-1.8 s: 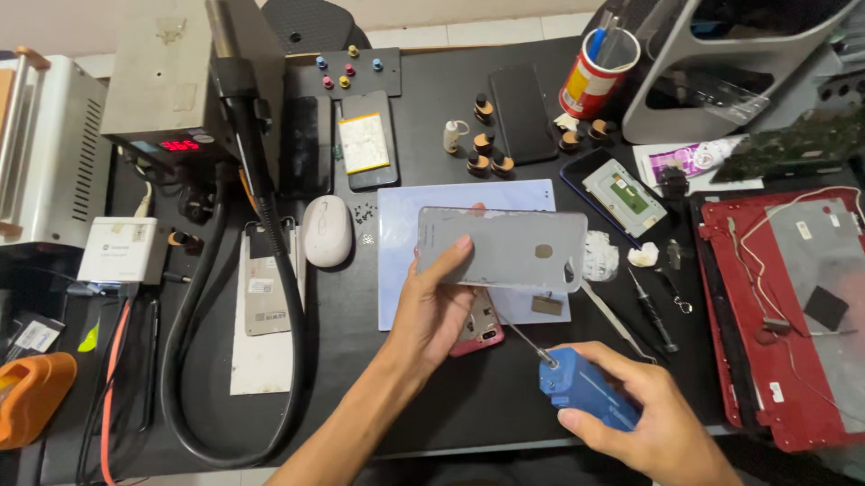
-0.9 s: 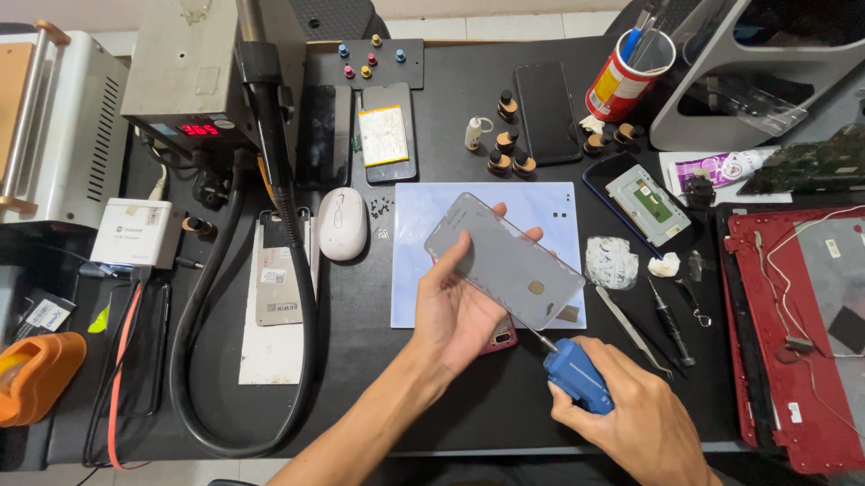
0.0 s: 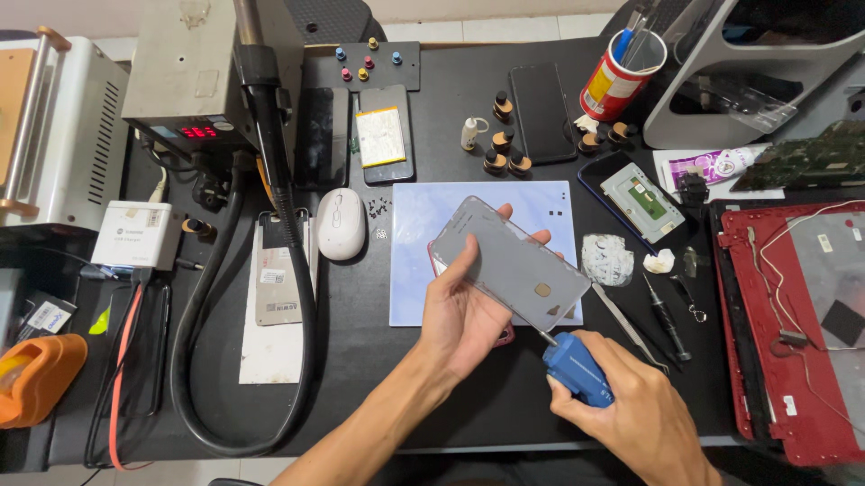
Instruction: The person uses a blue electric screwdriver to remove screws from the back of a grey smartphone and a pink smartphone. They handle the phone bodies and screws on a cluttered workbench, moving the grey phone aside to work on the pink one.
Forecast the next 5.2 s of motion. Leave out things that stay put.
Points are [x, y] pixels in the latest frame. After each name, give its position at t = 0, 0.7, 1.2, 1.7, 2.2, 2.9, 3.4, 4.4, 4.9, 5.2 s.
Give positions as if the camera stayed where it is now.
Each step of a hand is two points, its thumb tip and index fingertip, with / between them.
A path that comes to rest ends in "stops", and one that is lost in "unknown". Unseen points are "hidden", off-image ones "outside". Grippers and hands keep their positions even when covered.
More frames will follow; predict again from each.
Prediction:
blue electric screwdriver: [578, 370] [573, 370] [579, 368] [585, 370] [586, 370] [580, 366] [585, 366] [623, 384] [604, 435] [602, 436]
grey phone back cover: [511, 263] [527, 272] [502, 252] [474, 235] [461, 229] [488, 244] [487, 241] [565, 314] [562, 347] [559, 346]
left hand: [467, 232]/[509, 208] [436, 233]/[528, 220] [467, 228]/[493, 197] [441, 214]/[459, 179] [429, 208]/[444, 173] [457, 220]/[471, 185] [453, 218]/[470, 183] [548, 298]/[551, 277] [541, 291]/[557, 264] [540, 280]/[547, 282]
right hand: [551, 381]/[570, 334] [546, 378]/[565, 331] [558, 380]/[572, 334] [558, 380]/[577, 335] [559, 378]/[575, 333] [555, 376]/[574, 333] [562, 380]/[576, 332] [606, 388]/[592, 348] [576, 460]/[571, 392] [571, 459]/[569, 392]

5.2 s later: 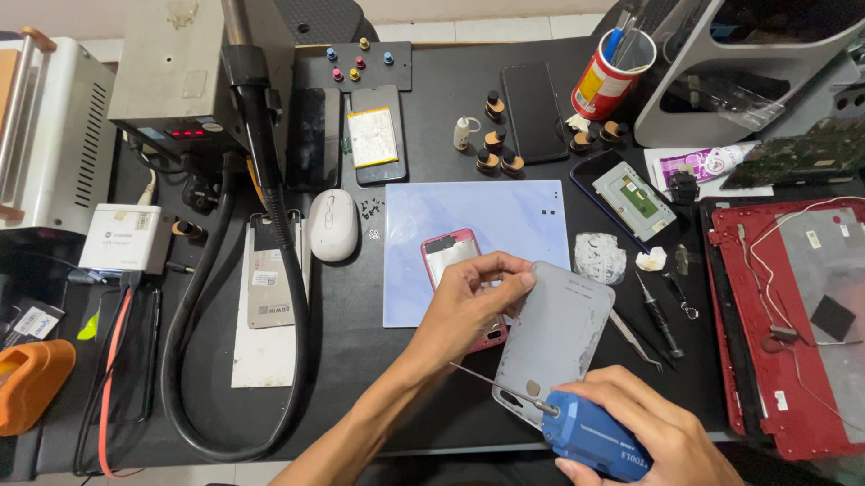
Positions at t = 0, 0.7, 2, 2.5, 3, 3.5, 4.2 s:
blue electric screwdriver: [595, 435] [650, 354] [704, 323] [692, 331] [637, 364] [573, 381] [556, 353]
grey phone back cover: [551, 346] [566, 330] [644, 291] stops
pink smartphone body: [461, 282] [461, 282] [471, 296] [446, 296] [443, 317] [457, 332] [444, 336]
left hand: [532, 280]/[539, 282] [541, 300]/[541, 275] [469, 313]/[474, 207] [421, 275]/[407, 262] [445, 346]/[480, 308] [451, 354]/[474, 285] [443, 355]/[464, 278]
right hand: [564, 458]/[562, 391] [622, 360]/[615, 321] [678, 309]/[682, 280] [668, 319]/[663, 299] [623, 350]/[601, 324] [547, 398]/[557, 345] [528, 367]/[550, 317]

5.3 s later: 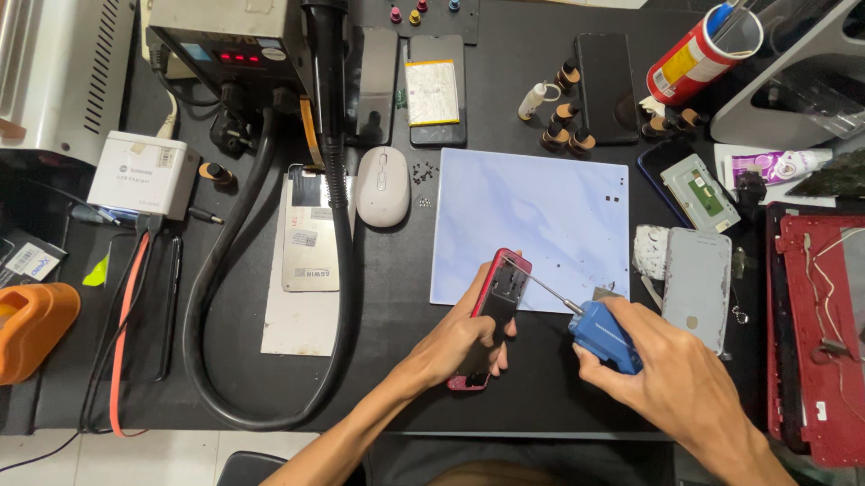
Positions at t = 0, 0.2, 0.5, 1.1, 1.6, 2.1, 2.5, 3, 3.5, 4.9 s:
blue electric screwdriver: [605, 337] [604, 342] [604, 341] [598, 349] [595, 349] [591, 345] [589, 342] [588, 344] [590, 349] [584, 362]
left hand: [488, 340]/[510, 262] [487, 339]/[510, 263] [486, 338]/[512, 265] [483, 339]/[508, 262] [483, 336]/[508, 259] [481, 336]/[499, 253] [482, 332]/[504, 254] [481, 331]/[503, 255] [482, 334]/[505, 258] [516, 290]/[512, 269]
right hand: [574, 353]/[600, 298] [574, 356]/[597, 303] [574, 356]/[598, 303] [569, 363]/[595, 310] [566, 363]/[593, 309] [563, 359]/[590, 308] [560, 358]/[588, 305] [560, 361]/[585, 308] [565, 364]/[588, 313] [558, 379]/[579, 322]

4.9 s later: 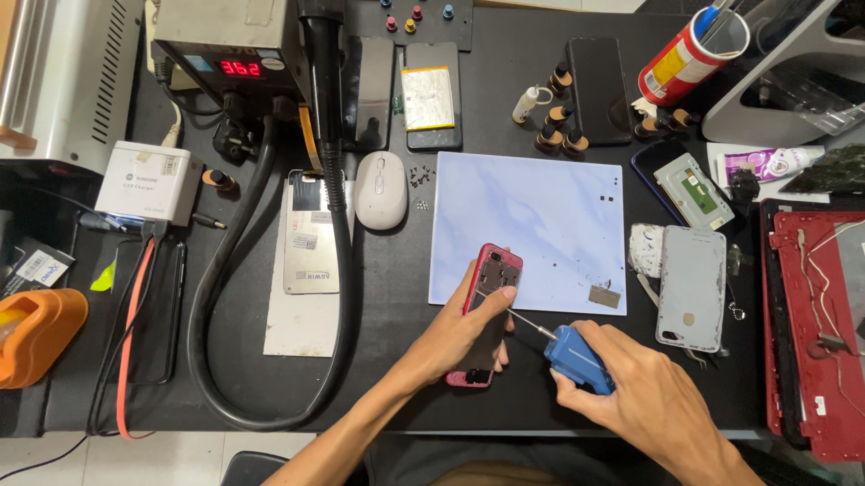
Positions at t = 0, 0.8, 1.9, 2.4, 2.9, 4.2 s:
blue electric screwdriver: [580, 360] [578, 367] [572, 351] [595, 360] [580, 386] [744, 386]
pink smartphone body: [485, 316] [483, 317] [483, 316] [490, 326] [528, 368] [691, 368]
left hand: [512, 290]/[508, 270] [512, 291]/[504, 267] [510, 287]/[507, 274] [523, 331]/[505, 268] [523, 333]/[524, 277] [587, 309]/[576, 310]
right hand: [555, 377]/[575, 321] [555, 382]/[574, 328] [545, 365]/[568, 312] [568, 360]/[561, 319] [572, 379]/[529, 354] [725, 409]/[687, 365]

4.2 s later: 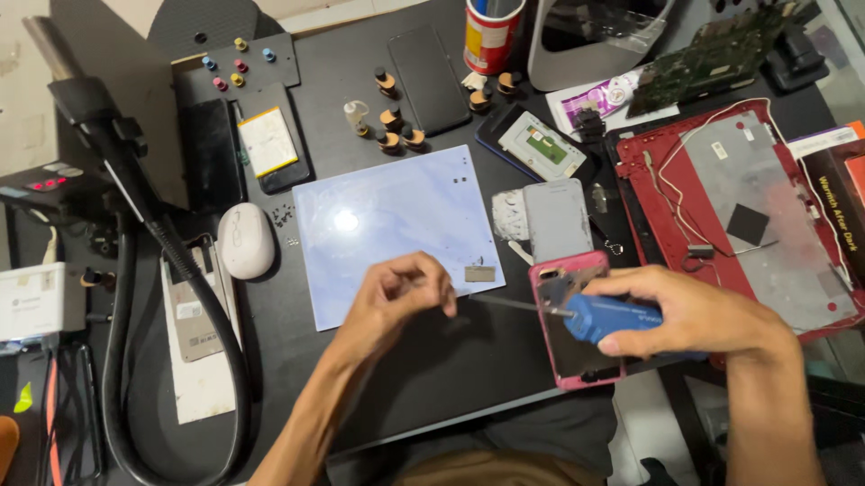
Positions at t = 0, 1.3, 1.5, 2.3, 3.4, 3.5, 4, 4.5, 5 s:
blue electric screwdriver: [624, 325] [532, 348] [520, 334] [475, 341] [466, 346] [464, 353] [466, 344] [462, 354] [460, 358]
pink smartphone body: [576, 320] [446, 335] [399, 310] [377, 315] [369, 313] [367, 313] stops
left hand: [440, 292]/[437, 295] [409, 292]/[483, 328] [366, 281]/[424, 305] [350, 292]/[390, 274] [340, 289]/[384, 282] [338, 289]/[383, 287] [340, 288]/[387, 296] [337, 288]/[384, 294] [332, 286]/[382, 294]
right hand: [605, 352]/[578, 317] [518, 351]/[492, 312] [494, 355]/[492, 309] [456, 360]/[467, 302] [447, 368]/[452, 311] [447, 373]/[449, 315] [448, 367]/[454, 308] [444, 377]/[447, 319] [443, 381]/[445, 323]

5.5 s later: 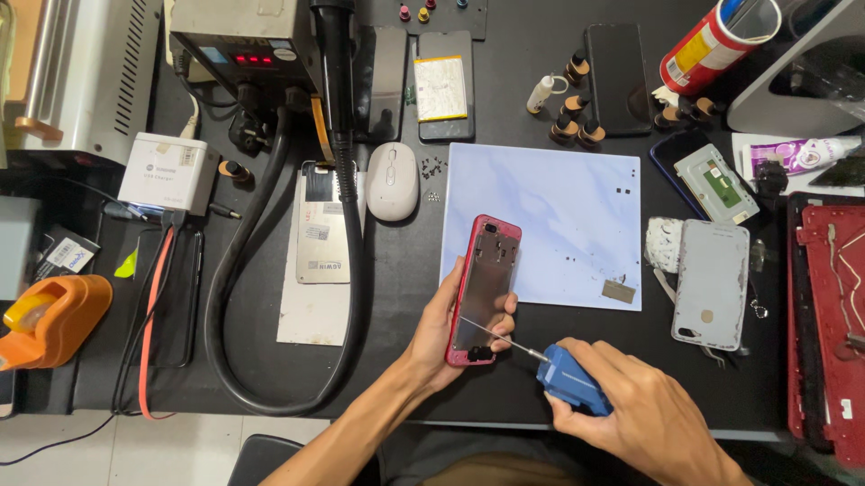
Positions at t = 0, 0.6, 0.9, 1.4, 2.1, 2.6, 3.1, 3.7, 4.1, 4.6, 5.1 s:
blue electric screwdriver: [573, 381] [575, 373] [569, 375] [566, 380] [563, 373] [571, 377] [581, 371] [577, 383] [542, 415] [525, 443] [548, 389]
pink smartphone body: [484, 290] [480, 287] [477, 286] [473, 286] [485, 288] [488, 295] [490, 293] [481, 288] [453, 280] [437, 276] [477, 284]
left hand: [458, 257]/[508, 280] [452, 259]/[492, 255] [449, 262]/[478, 234] [444, 259]/[483, 247] [457, 256]/[509, 281] [464, 258]/[516, 285] [464, 259]/[514, 289] [456, 260]/[492, 245] [422, 259]/[462, 248] [401, 258]/[456, 263] [452, 252]/[498, 274]
right hand: [554, 402]/[563, 338] [549, 385]/[568, 326] [542, 389]/[563, 328] [543, 395]/[559, 334] [537, 386]/[551, 331] [549, 396]/[561, 333] [557, 389]/[568, 332] [553, 402]/[566, 339] [517, 430]/[532, 376] [500, 451]/[515, 403] [528, 404]/[540, 349]

